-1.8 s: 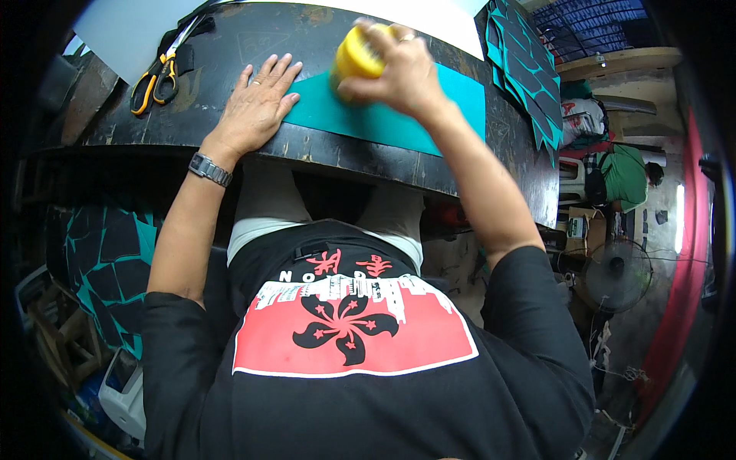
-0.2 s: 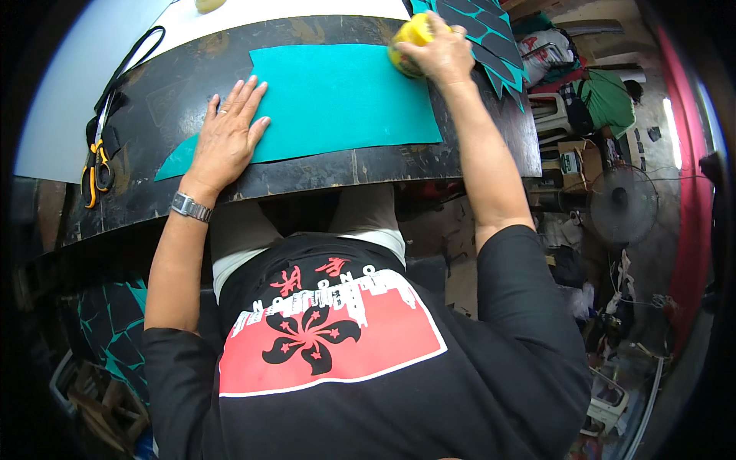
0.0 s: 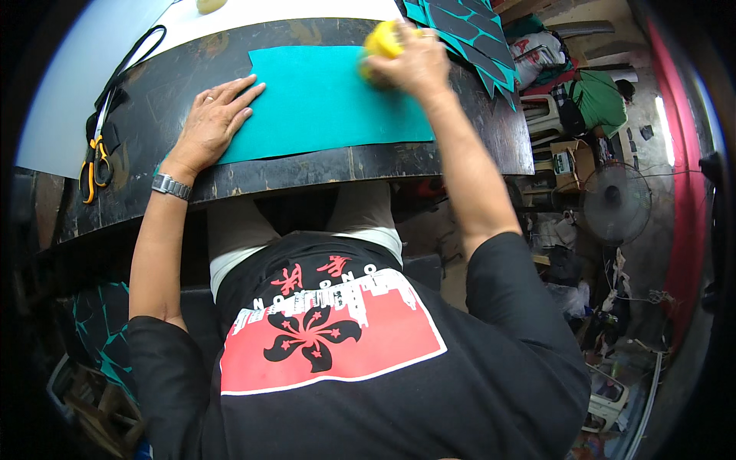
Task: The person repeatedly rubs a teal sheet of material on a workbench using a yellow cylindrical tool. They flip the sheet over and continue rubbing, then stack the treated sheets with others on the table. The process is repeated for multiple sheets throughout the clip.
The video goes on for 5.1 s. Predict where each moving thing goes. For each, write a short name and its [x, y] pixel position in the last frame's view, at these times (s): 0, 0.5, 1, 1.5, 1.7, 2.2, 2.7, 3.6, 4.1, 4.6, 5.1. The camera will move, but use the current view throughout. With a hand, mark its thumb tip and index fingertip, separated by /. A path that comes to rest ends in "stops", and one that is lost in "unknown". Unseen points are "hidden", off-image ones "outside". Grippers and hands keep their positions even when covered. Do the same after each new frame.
yellow cylindrical jar: [383, 53] [422, 113] [330, 108] [474, 111] [481, 114] stops
pointed teal sheet with black patches: [324, 101] [308, 101] [292, 102] [331, 100] [330, 109] [345, 84] [328, 120] [329, 120] [326, 102] [380, 65] [473, 11]
right hand: [363, 67]/[389, 19] [402, 123]/[433, 74] [325, 139]/[336, 74] [462, 103]/[523, 78] [398, 127]/[417, 99] [467, 132]/[420, 97] [374, 152]/[394, 124] [371, 151]/[404, 118] [391, 130]/[391, 95] [440, 103]/[451, 64] [487, 32]/[508, 19]

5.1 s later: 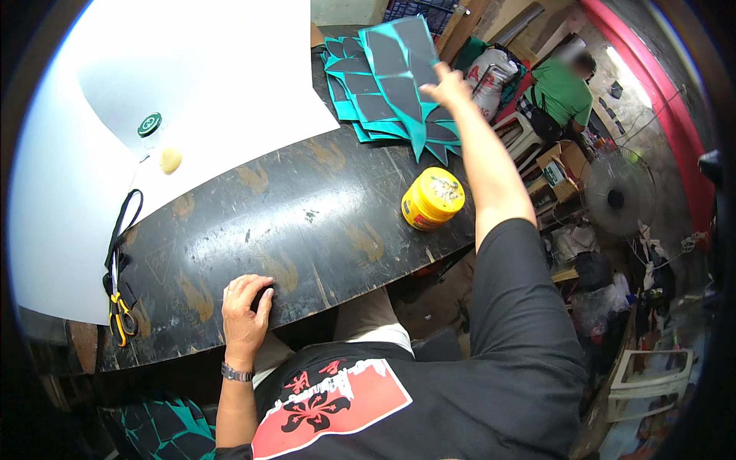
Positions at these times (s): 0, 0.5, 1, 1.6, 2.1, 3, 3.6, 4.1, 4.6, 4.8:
yellow cylindrical jar: [432, 199] [432, 199] [437, 197] [438, 197] [427, 210] [373, 271] [346, 184] [339, 204] [346, 297] [323, 260]
pointed teal sheet with black patches: [403, 78] [394, 114] stops
wide stepped teal sheet with black patches: [163, 430] [163, 430] outside outside [174, 434] [266, 288] [274, 276] [267, 272] [270, 277] [265, 270]
left hand: [268, 294]/[268, 283] [276, 288]/[276, 278] [210, 428]/[180, 429] outside unknown
right hand: [422, 95]/[437, 69] [425, 136]/[427, 115] [434, 158]/[449, 140] [445, 157]/[451, 133] [426, 206]/[441, 162] [370, 289]/[374, 229] [341, 187]/[350, 148] [336, 207]/[343, 160] [349, 318]/[339, 262] [326, 279]/[318, 217]

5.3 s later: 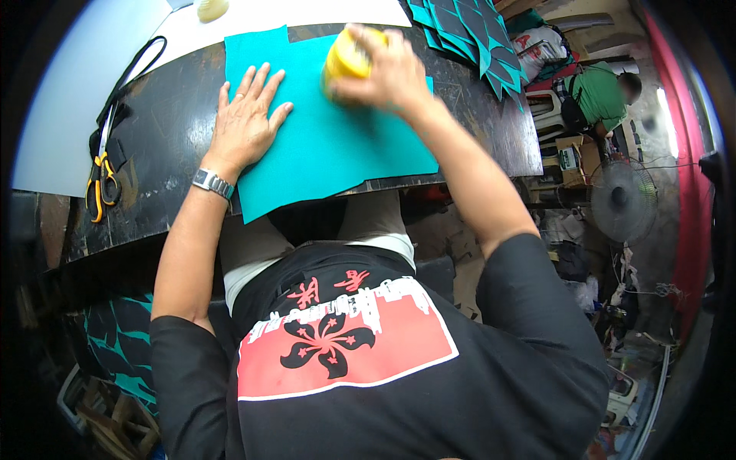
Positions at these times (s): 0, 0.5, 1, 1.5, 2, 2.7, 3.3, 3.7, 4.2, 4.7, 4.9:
yellow cylindrical jar: [351, 64] [317, 33] [258, 176] [407, 144] [202, 188] [339, 104] [396, 73] [419, 122] [200, 149] [228, 41] [333, 35]
wide stepped teal sheet with black patches: [322, 124] [322, 122] [329, 108] [323, 115] [326, 110] [281, 118] [298, 111] [301, 125] [303, 113] [284, 124] [299, 122]
left hand: [287, 107]/[280, 74] [269, 100]/[263, 67] [259, 90]/[264, 63] [259, 91]/[257, 58] [261, 89]/[261, 55] [316, 229]/[330, 195] [302, 213]/[314, 155] [303, 220]/[330, 177] [305, 218]/[331, 187] [305, 213]/[330, 177] [304, 212]/[328, 177]
right hand: [336, 87]/[350, 31] [300, 47]/[314, 8] [263, 220]/[219, 157] [394, 170]/[405, 102] [226, 230]/[178, 172] [327, 129]/[344, 60] [375, 85]/[406, 35] [407, 137]/[429, 80] [211, 178]/[168, 122] [215, 61]/[225, 8] [312, 41]/outside

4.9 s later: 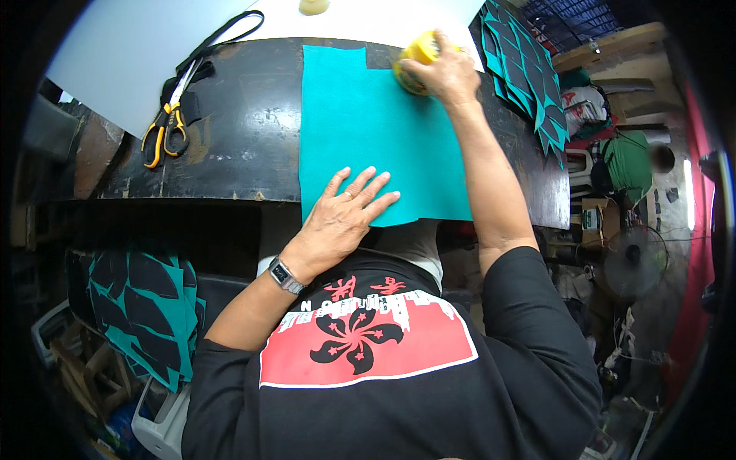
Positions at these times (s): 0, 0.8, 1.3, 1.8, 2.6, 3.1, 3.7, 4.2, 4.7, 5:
yellow cylindrical jar: [419, 63] [352, 42] [310, 71] [375, 123] [452, 140] [349, 101] [492, 151] [466, 106] [314, 164] [483, 171]
wide stepped teal sheet with black patches: [379, 136] [374, 137] [373, 147] [379, 142] [383, 146] [399, 154] [385, 148] [382, 126] [395, 128] [381, 130]
left hand: [363, 218]/[395, 192] [368, 220]/[390, 208] [367, 222]/[390, 208] [365, 214]/[384, 203] [367, 216]/[386, 208] [360, 224]/[383, 203] [331, 70]/[308, 72] [345, 69]/[330, 52] [338, 71]/[331, 49] [339, 73]/[329, 51]
right hand: [400, 64]/[434, 32] [333, 50]/[361, 24] [300, 99]/[302, 39] [356, 139]/[372, 70] [428, 154]/[459, 100] [335, 131]/[355, 67] [470, 156]/[510, 122] [443, 112]/[469, 70] [313, 202]/[294, 136] [461, 177]/[494, 134]

